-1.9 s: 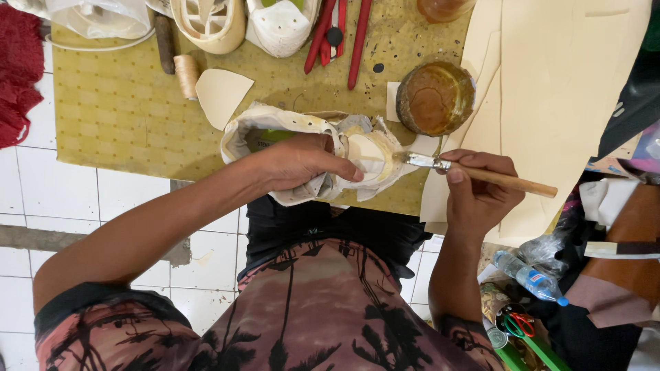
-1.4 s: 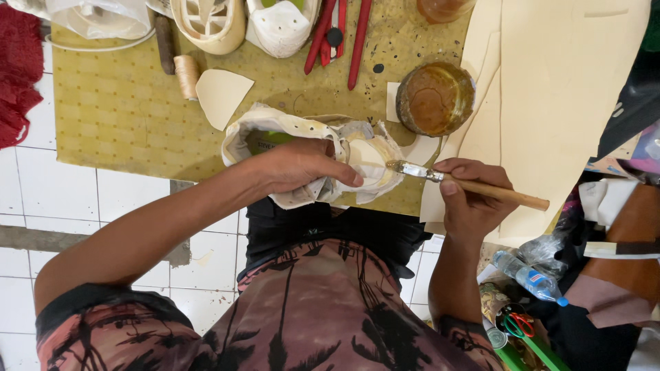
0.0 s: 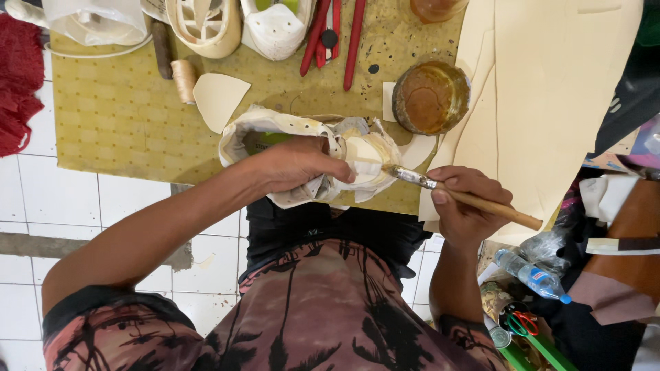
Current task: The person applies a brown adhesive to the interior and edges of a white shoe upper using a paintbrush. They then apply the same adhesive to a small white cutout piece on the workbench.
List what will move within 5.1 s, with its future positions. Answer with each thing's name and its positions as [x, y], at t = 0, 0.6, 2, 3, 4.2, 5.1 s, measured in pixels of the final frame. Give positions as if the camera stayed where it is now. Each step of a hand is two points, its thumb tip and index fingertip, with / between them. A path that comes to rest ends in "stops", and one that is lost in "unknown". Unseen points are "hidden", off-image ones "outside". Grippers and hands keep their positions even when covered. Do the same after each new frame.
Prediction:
white shoe upper: [312, 157] [314, 154] [324, 161] [324, 161] [331, 164] [330, 168]
wooden-handled paintbrush: [462, 197] [467, 196] [503, 126] [535, 138] [472, 192] [471, 197]
left hand: [364, 176]/[363, 168] [368, 179]/[359, 170] [329, 176]/[320, 167] [315, 172]/[306, 176] [316, 177]/[325, 162] [321, 185]/[331, 167]
right hand: [433, 190]/[451, 186] [436, 183]/[454, 185] [479, 110]/[487, 112] [525, 126]/[522, 132] [437, 189]/[456, 180] [439, 198]/[457, 187]

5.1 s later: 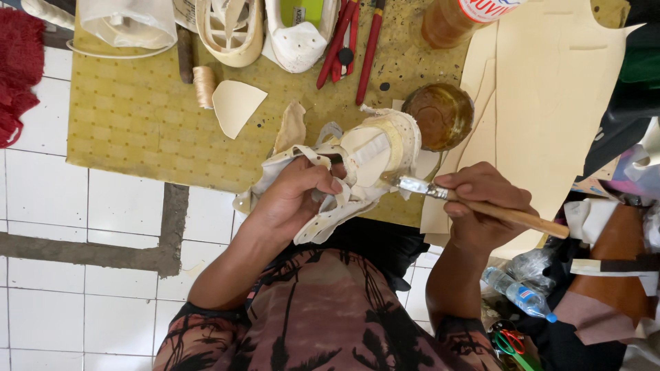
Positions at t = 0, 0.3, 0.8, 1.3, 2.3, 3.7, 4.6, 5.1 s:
white shoe upper: [337, 173] [338, 173] [338, 173] [339, 173] [338, 169] [339, 170] [341, 167] [349, 162]
wooden-handled paintbrush: [475, 204] [484, 198] [484, 201] [491, 208] [458, 222] [494, 201] [481, 222] [497, 138]
left hand: [328, 189]/[338, 172] [328, 189]/[339, 172] [330, 191]/[340, 176] [332, 189]/[332, 193] [325, 186]/[335, 170] [332, 181]/[326, 188] [331, 175]/[328, 181] [349, 181]/[358, 167]
right hand: [445, 204]/[462, 194] [459, 196]/[476, 188] [453, 195]/[471, 189] [472, 209]/[486, 193] [425, 213]/[442, 209] [477, 199]/[498, 189] [448, 207]/[464, 208] [472, 125]/[480, 126]

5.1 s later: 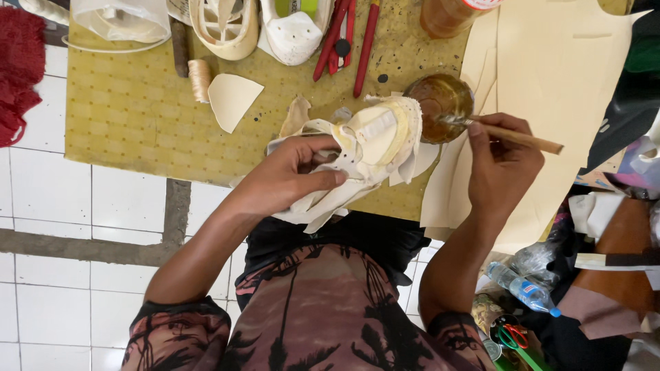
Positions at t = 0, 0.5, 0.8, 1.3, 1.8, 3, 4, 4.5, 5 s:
white shoe upper: [349, 158] [342, 151] [341, 150] [342, 152] [340, 151] [341, 148] stops
wooden-handled paintbrush: [499, 133] [543, 149] [532, 148] [450, 216] [442, 219] [440, 221] [433, 230] [432, 223] [421, 227]
left hand: [349, 177]/[358, 163] [337, 170]/[351, 144] [338, 170]/[354, 140] [348, 171]/[359, 148] [346, 169]/[354, 146] [346, 172]/[357, 140] [352, 174]/[351, 144] stops
right hand: [474, 120]/[482, 121] [531, 134]/[531, 142] [516, 135]/[514, 144] [428, 207]/[448, 204] [414, 202]/[433, 203] [409, 200]/[426, 206] [413, 212]/[428, 214] [412, 207]/[427, 207] [398, 213]/[414, 218]

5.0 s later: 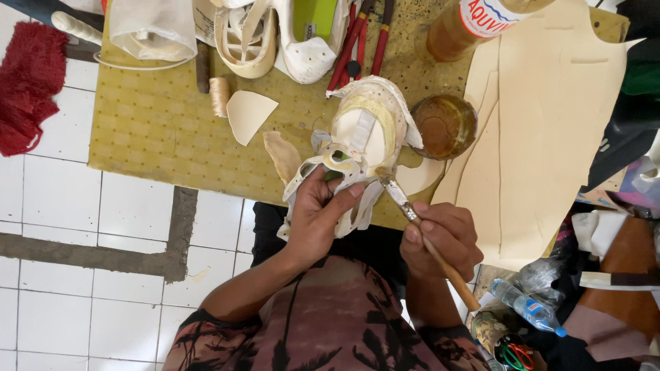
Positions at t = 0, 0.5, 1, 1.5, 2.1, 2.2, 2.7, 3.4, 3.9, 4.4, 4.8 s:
white shoe upper: [351, 159] [349, 159] [346, 158] [345, 158] [346, 156] [347, 156] [338, 156] [325, 153] [331, 150] [336, 153] [338, 153]
wooden-handled paintbrush: [428, 238] [425, 239] [437, 228] [473, 216] [476, 199] [477, 202] [557, 194] [505, 150] [533, 164] [485, 194] [473, 188]
left hand: [362, 184]/[358, 156] [358, 182]/[355, 153] [356, 184]/[352, 149] [351, 180]/[348, 142] [349, 180]/[347, 138] [350, 181]/[348, 139] [335, 181]/[338, 170] [354, 199]/[318, 148] [361, 192]/[331, 130] [366, 193]/[334, 131] [367, 194]/[338, 125]
right hand: [406, 225]/[421, 229] [401, 226]/[416, 229] [416, 218]/[431, 218] [454, 206]/[469, 202] [444, 192]/[468, 189] [452, 195]/[472, 192] [561, 192]/[570, 184] [487, 143]/[492, 143] [527, 154]/[523, 162] [457, 185]/[465, 181] [442, 174]/[451, 170]

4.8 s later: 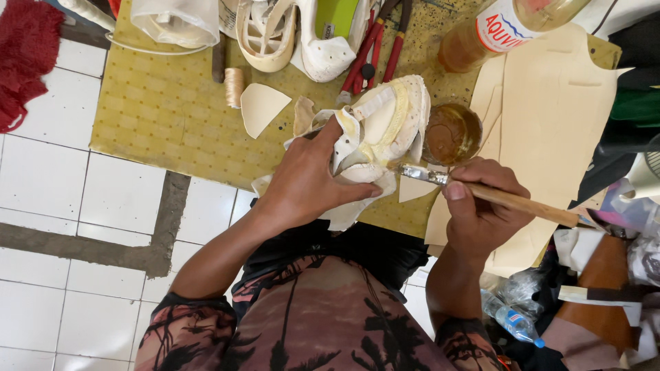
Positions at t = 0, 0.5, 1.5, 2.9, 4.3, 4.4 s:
wooden-handled paintbrush: [483, 193] [466, 191] [463, 201] [473, 202] [494, 199] [483, 189]
right hand: [453, 178]/[461, 175] [433, 178]/[439, 174] [429, 189]/[437, 182] [443, 185]/[455, 179] [456, 193]/[464, 185] [444, 179]/[449, 179]

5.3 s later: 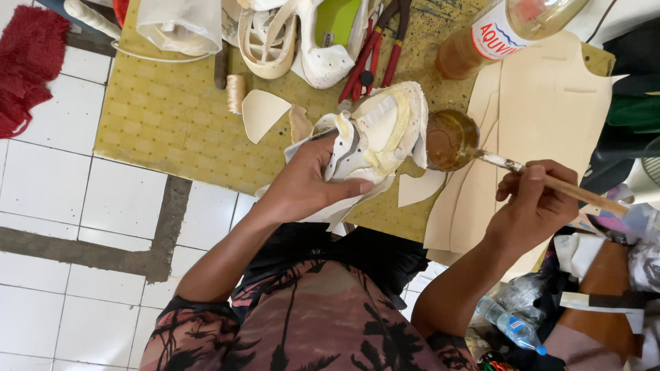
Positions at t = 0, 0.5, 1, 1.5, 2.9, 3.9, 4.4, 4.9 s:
white shoe upper: [355, 155] [356, 157] [356, 158] [355, 159] [355, 159] [356, 163] [359, 164] [359, 178]
wooden-handled paintbrush: [544, 179] [540, 186] [479, 210] [476, 215] [472, 206] [448, 228] [486, 223] [519, 230]
left hand: [372, 184]/[378, 145] [375, 186]/[377, 157] [371, 186]/[377, 158] [370, 188]/[376, 153] [371, 193]/[373, 153] [378, 195]/[375, 183] [379, 198]/[377, 184] [375, 210]/[378, 192]
right hand: [537, 164]/[528, 174] [553, 177]/[528, 180] [455, 191]/[464, 194] [447, 200]/[457, 196] [449, 192]/[460, 189] [425, 210]/[434, 209] [459, 214]/[467, 205] [506, 216]/[509, 213]

